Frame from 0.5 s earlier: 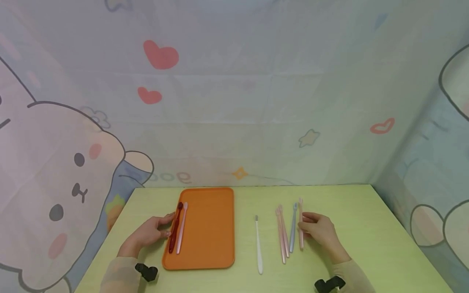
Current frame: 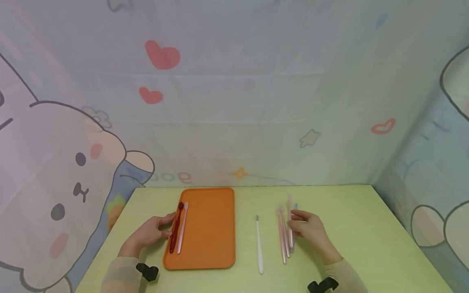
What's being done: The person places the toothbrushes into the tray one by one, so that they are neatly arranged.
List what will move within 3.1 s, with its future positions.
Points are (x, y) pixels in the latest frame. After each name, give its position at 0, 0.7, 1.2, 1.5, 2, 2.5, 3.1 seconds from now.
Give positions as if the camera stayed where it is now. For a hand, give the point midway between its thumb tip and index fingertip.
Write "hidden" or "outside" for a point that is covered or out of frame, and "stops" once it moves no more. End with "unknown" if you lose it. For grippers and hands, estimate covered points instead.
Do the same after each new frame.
pink toothbrush: (290, 222) (269, 221) (252, 221) (244, 222) (232, 223) (221, 226) (208, 229)
right hand: (285, 212) (264, 211) (249, 211) (242, 212) (230, 215) (219, 218) (207, 220)

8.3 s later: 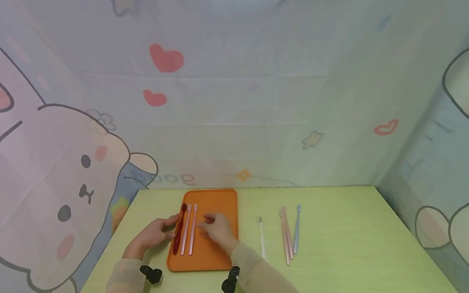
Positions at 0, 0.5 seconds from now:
right hand: (202, 215) (211, 211)

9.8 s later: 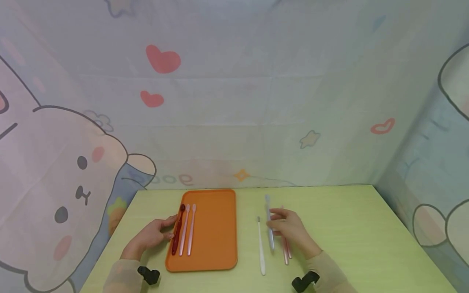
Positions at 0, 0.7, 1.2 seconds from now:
light blue toothbrush: (270, 223) (249, 223) (234, 224)
right hand: (265, 212) (245, 213) (231, 215)

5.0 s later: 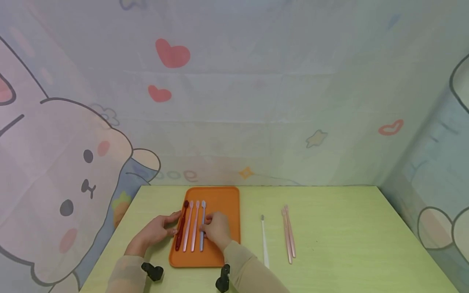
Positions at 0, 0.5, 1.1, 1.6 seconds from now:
right hand: (203, 217) (202, 218) (205, 216) (222, 207)

